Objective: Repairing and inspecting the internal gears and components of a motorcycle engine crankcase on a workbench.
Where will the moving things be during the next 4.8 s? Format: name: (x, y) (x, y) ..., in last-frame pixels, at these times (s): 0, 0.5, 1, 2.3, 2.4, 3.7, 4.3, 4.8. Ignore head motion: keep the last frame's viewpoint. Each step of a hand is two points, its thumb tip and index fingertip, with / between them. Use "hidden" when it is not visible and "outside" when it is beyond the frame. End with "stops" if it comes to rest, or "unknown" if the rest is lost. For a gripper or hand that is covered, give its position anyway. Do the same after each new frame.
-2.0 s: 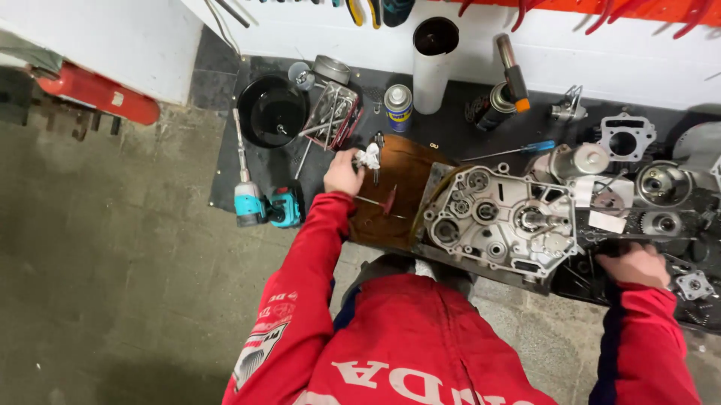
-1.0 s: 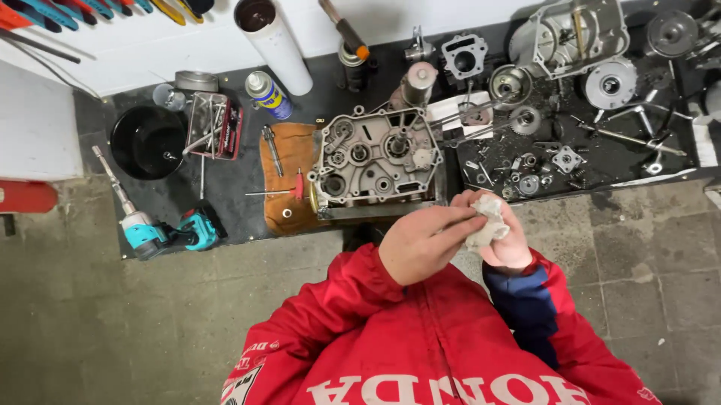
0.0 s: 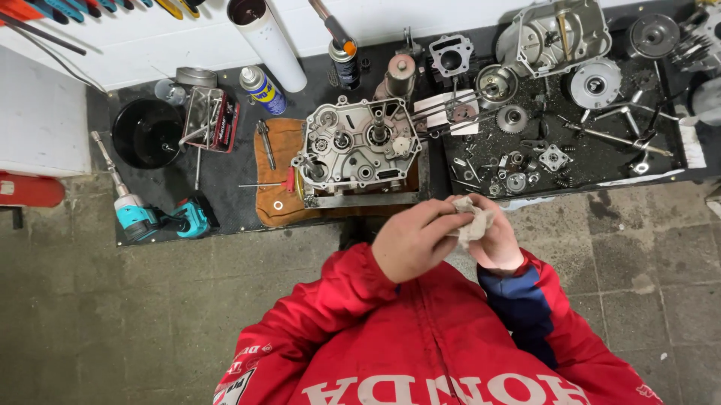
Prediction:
crumpled white rag: (470, 220) (457, 215) (427, 211) (421, 207) (421, 207) (414, 207) (269, 199) (244, 194)
small dark metal cam plate: hidden hidden hidden hidden hidden (432, 221) (443, 197) (410, 119)
left hand: (452, 237)/(461, 214) (439, 239)/(447, 212) (431, 228)/(432, 208) (434, 218)/(432, 198) (433, 215)/(432, 199) (432, 220)/(432, 209) (274, 196)/(265, 194) (315, 147)/(311, 135)
right hand: (488, 226)/(465, 200) (479, 223)/(461, 202) (448, 228)/(448, 202) (435, 226)/(443, 205) (434, 225)/(445, 205) (427, 227)/(440, 211) (443, 205)/(449, 188) (410, 125)/(416, 108)

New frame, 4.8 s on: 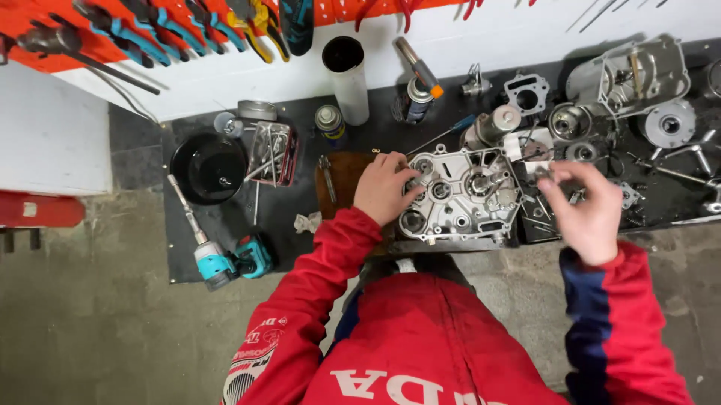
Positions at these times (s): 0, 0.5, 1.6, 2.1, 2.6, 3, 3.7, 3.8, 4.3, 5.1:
small dark metal cam plate: (543, 174) (440, 147) (418, 162) (419, 164) stops
right hand: (543, 180)/(552, 165) (449, 149)/(443, 137) (432, 166)/(418, 154) (433, 170)/(421, 157) (428, 170)/(419, 158) (426, 171)/(421, 157) (424, 171)/(418, 159) (425, 172)/(417, 160) (430, 171)/(418, 159) (435, 167)/(420, 161)

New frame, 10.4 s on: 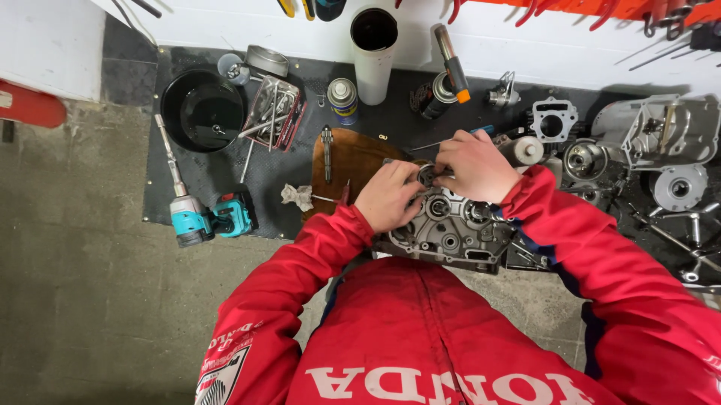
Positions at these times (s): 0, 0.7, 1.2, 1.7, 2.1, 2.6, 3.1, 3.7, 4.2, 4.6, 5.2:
small dark metal cam plate: (427, 175) (430, 180) (428, 175) (427, 177) (430, 178) (448, 161) stops
small metal bolt: hidden hidden hidden hidden hidden hidden hidden hidden hidden (628, 272) (578, 318)
left hand: (419, 201)/(420, 190) (419, 207)/(422, 192) (423, 204)/(422, 189) (427, 202)/(425, 181) (431, 199)/(430, 179) (388, 183)/(385, 162) (352, 224)/(342, 220) (371, 277)/(359, 277) (379, 302)/(366, 302) (411, 281)/(400, 278) (543, 312)/(541, 296)
right hand: (439, 186)/(445, 177) (440, 187)/(438, 177) (443, 187)/(440, 177) (448, 187)/(436, 177) (449, 188)/(435, 174) (556, 184)/(560, 155) (582, 304)/(586, 301) (568, 214)/(574, 209) (573, 213)/(577, 210) (625, 273)/(641, 268) (579, 322)/(584, 315)

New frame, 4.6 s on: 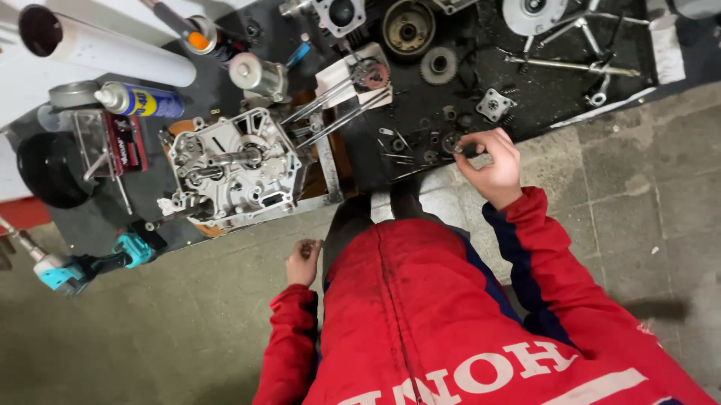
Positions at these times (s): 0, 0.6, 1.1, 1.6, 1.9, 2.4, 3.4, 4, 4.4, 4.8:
small metal bolt: (458, 149) (398, 231) (385, 236) (345, 232) (325, 231) (248, 228) (169, 153) (177, 147) hidden hidden
left hand: (318, 244)/(313, 244) (373, 237)/(369, 221) (380, 241)/(382, 231) (349, 235)/(348, 226) (328, 235)/(320, 232) (254, 232)/(241, 232) (168, 162)/(161, 152) (180, 157)/(178, 146) stops
right hand: (460, 150)/(466, 138) (403, 233)/(404, 225) (391, 245)/(397, 236) (456, 215)/(449, 203) (490, 227)/(491, 227) (486, 240)/(485, 241) (418, 250)/(422, 246) (421, 234)/(424, 230) (421, 224)/(425, 220) (176, 233)/(160, 208)

